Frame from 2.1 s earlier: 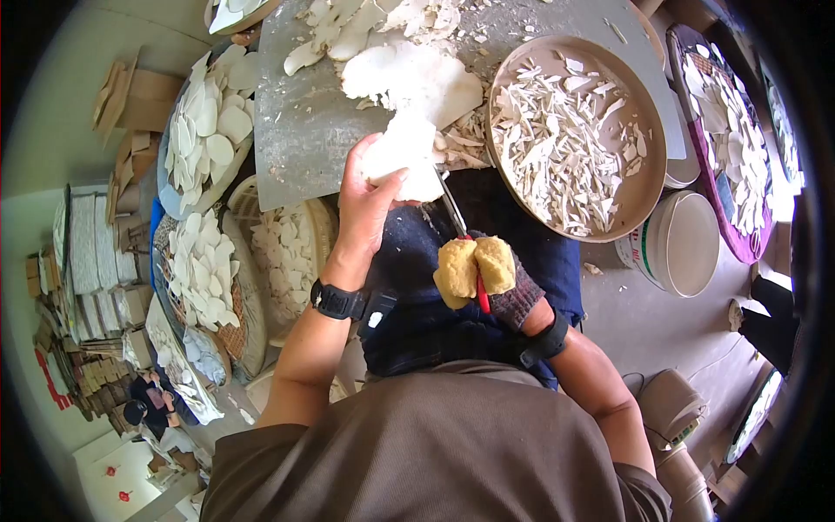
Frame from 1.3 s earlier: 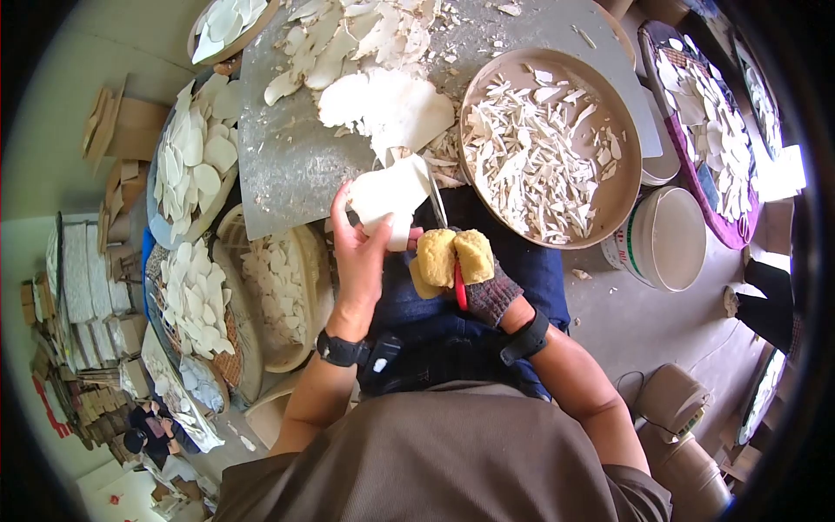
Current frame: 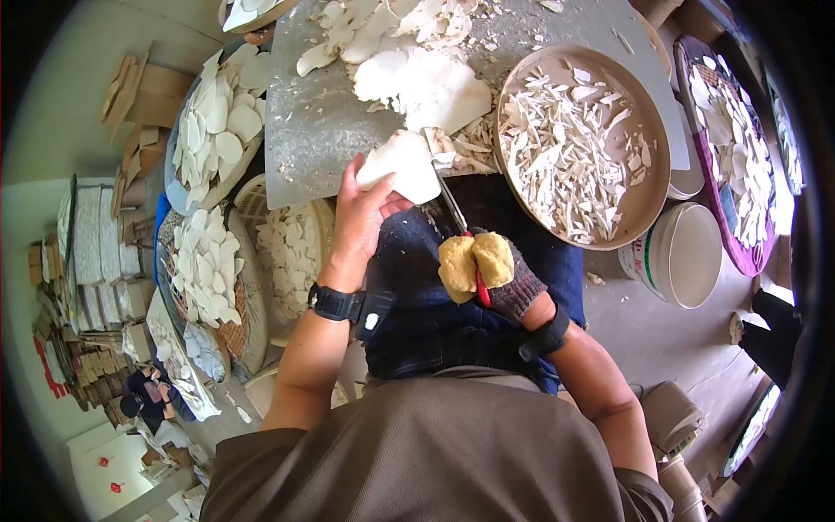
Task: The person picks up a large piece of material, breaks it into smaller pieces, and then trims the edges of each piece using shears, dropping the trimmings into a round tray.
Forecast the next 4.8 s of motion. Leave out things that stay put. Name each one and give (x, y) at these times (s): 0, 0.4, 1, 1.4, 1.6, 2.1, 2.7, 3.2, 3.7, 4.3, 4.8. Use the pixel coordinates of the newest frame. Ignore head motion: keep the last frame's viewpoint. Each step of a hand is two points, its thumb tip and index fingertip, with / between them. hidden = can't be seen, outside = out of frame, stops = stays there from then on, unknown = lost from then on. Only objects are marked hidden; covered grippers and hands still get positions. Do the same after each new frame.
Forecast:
red shears with yellow padded handles: (468, 244) (462, 245) (465, 249) (455, 241) (457, 243) (466, 238) (462, 228) (462, 235) stops
broad white slice: (402, 167) (394, 166) (403, 171) (430, 171) (429, 185) (375, 187) (398, 180) (405, 178) (400, 176) (408, 188) (401, 189)
left hand: (392, 177)/(382, 156) (385, 184)/(392, 181) (382, 184)/(383, 160) (406, 177)/(410, 150) (384, 184)/(406, 156) (380, 190)/(381, 167) (400, 195)/(381, 168) (393, 189)/(382, 164) (398, 184)/(384, 161) (403, 195)/(394, 169) unknown
right hand: (460, 262)/(452, 253) (469, 258)/(453, 246) (482, 251)/(460, 245) (444, 260)/(441, 239) (440, 273)/(443, 245) (462, 247)/(446, 237) (447, 255)/(441, 233) (450, 267)/(445, 253) (452, 265)/(443, 255) (444, 265)/(444, 255) (450, 261)/(449, 252)

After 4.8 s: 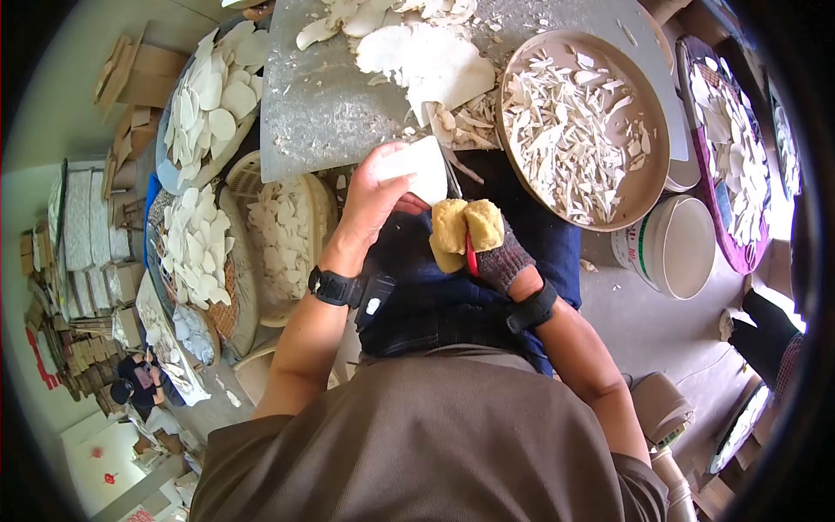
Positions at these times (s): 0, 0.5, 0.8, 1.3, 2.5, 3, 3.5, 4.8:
red shears with yellow padded handles: (463, 211) (465, 207) (462, 213) (467, 236) (491, 233) (489, 232) hidden (498, 228)
broad white slice: (403, 159) (396, 160) (379, 163) hidden hidden hidden hidden hidden
large white scalloped slice: (428, 64) (428, 64) (428, 64) (428, 64) (258, 267) (264, 322) hidden hidden
right hand: (450, 235)/(449, 225) (457, 241)/(455, 227) (462, 255)/(459, 237) (460, 257)/(458, 252) (487, 256)/(480, 244) (477, 265)/(477, 239) (507, 248)/(494, 241) (502, 232)/(485, 229)

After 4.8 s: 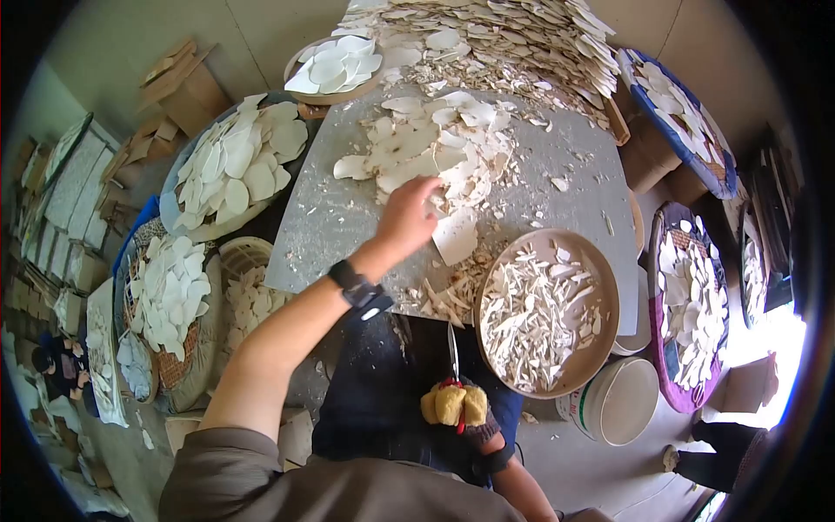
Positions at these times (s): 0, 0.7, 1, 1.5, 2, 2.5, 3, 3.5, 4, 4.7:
red shears with yellow padded handles: (455, 386) (451, 376) (450, 377) (452, 377) (446, 371) (433, 359) (437, 348) (432, 322) (432, 332) (425, 339)
large slice with a brown center spot: (403, 157) (403, 157) (403, 157) (381, 158) (402, 246) (435, 285) (441, 274) (443, 278) (451, 276) (451, 276)
white slice segment with a ragged edge: hidden hidden hidden hidden hidden hidden hidden hidden (406, 304) (396, 278)
left hand: (433, 208)/(440, 178) (413, 234)/(434, 222) (385, 224)/(386, 218) (363, 167)/(365, 156) (369, 275)/(356, 242) (396, 306)/(396, 274) (403, 293)/(402, 260) (403, 291)/(404, 263) (401, 304)/(406, 277) (389, 280)/(375, 256)
right hand: (458, 391)/(444, 385) (443, 387)/(436, 381) (446, 383)/(436, 379) (448, 387)/(439, 382) (453, 377)/(437, 374) (445, 357)/(431, 351) (431, 359)/(420, 354) (413, 344)/(409, 329) (416, 346)/(417, 339) (412, 352)/(406, 345)

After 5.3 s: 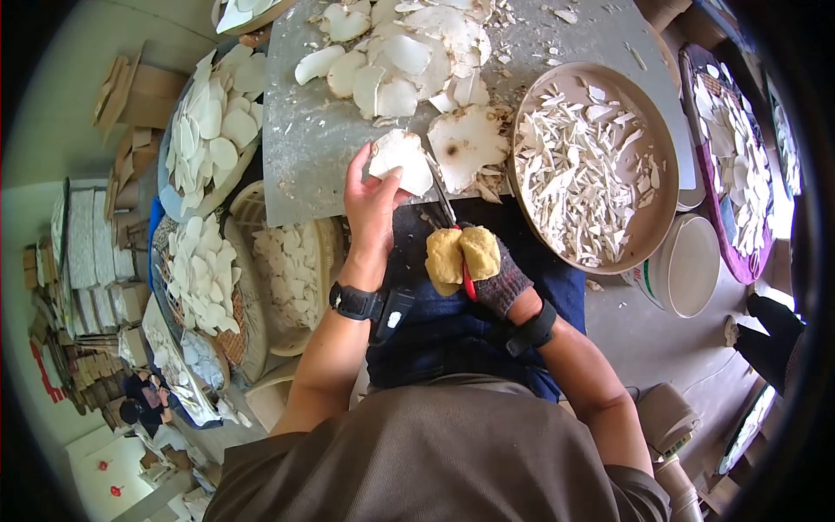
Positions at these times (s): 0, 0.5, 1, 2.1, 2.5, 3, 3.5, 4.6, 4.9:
red shears with yellow padded handles: (458, 235) (458, 234) (462, 237) (461, 219) (447, 236) (424, 290) (449, 250) (419, 289) (449, 294)
white slice segment with a ragged edge: (401, 161) (404, 158) (416, 172) (402, 167) (387, 181) hidden hidden hidden hidden
left hand: (399, 171)/(373, 146) (401, 169)/(377, 142) (408, 181)/(389, 154) (399, 159)/(395, 149) (386, 177)/(385, 163) (358, 155)/(358, 141) (384, 152)/(378, 145) (339, 113)/(332, 100) (369, 94)/(354, 80)
right hand: (444, 259)/(437, 250) (452, 249)/(440, 244) (459, 250)/(443, 242) (452, 248)/(444, 236) (437, 273)/(435, 262) (429, 307)/(422, 291) (469, 251)/(443, 258) (418, 302)/(410, 285) (447, 286)/(435, 285)

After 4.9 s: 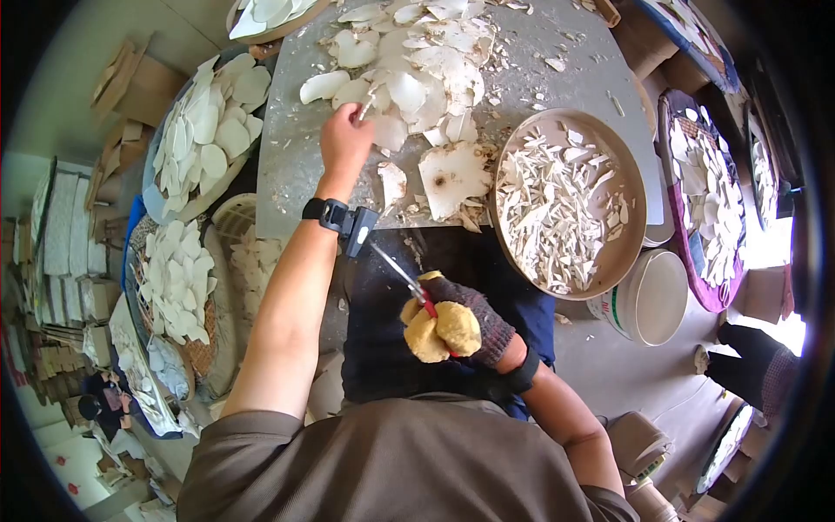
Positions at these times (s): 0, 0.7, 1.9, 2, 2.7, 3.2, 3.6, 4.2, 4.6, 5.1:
red shears with yellow padded handles: (431, 311) (440, 266) (433, 253) (432, 251) (471, 272) (471, 283) (470, 265) (465, 283) (464, 279) (470, 297)
medium white slice: (367, 107) (381, 171) (392, 205) (394, 210) (430, 201) (434, 213) (446, 236) (434, 230) (438, 243) (434, 247)
left hand: (370, 122)/(358, 107) (376, 176)/(368, 156) (390, 205)/(388, 192) (395, 211)/(394, 197) (434, 205)/(430, 178) (436, 218)/(430, 193) (445, 233)/(446, 206) (436, 238)/(432, 212) (436, 248)/(434, 225) (431, 245)/(433, 228)
right hand: (429, 303)/(417, 302) (434, 282)/(425, 278) (419, 280)/(419, 271) (419, 278)/(418, 273) (456, 305)/(457, 288) (454, 322)/(454, 300) (453, 290)/(452, 278) (449, 311)/(447, 299) (451, 307)/(450, 295) (454, 329)/(456, 315)

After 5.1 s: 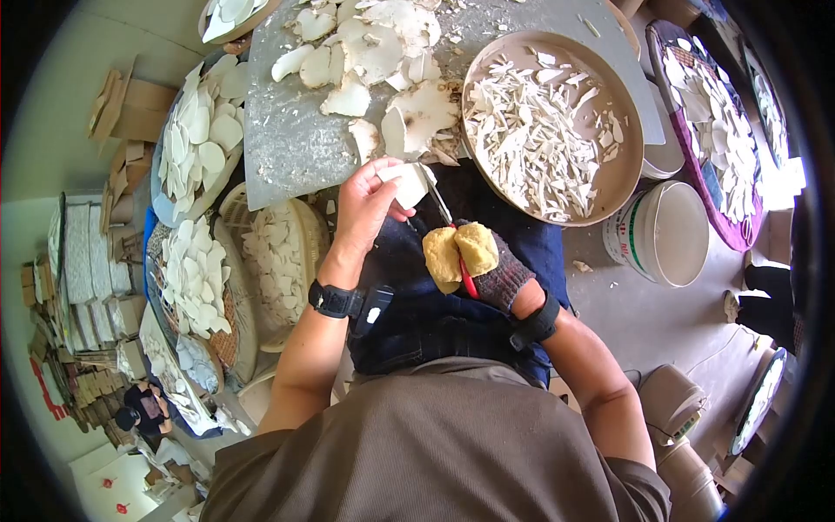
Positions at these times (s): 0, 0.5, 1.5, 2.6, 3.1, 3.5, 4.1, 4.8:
red shears with yellow padded handles: (454, 231) (448, 253) (444, 223) (467, 207) (451, 215) (443, 222) (445, 217) (435, 238)
medium white slice: (407, 184) (271, 227) hidden hidden hidden hidden hidden hidden
small oblong white piece: (393, 132) (393, 132) (397, 154) (438, 167) (403, 156) (396, 167) (409, 183) (381, 192)
left hand: (400, 180)/(402, 164) (263, 214)/(263, 197) (380, 124)/(381, 120) (424, 173)/(425, 163) (393, 161)/(387, 141) (389, 165)/(388, 145) (400, 177)/(400, 156) (375, 189)/(380, 175)
right hand: (441, 268)/(441, 253) (447, 291)/(444, 261) (440, 241)/(430, 239) (446, 236)/(438, 213) (440, 246)/(434, 231) (435, 251)/(427, 239) (435, 249)/(428, 233) (429, 272)/(432, 255)

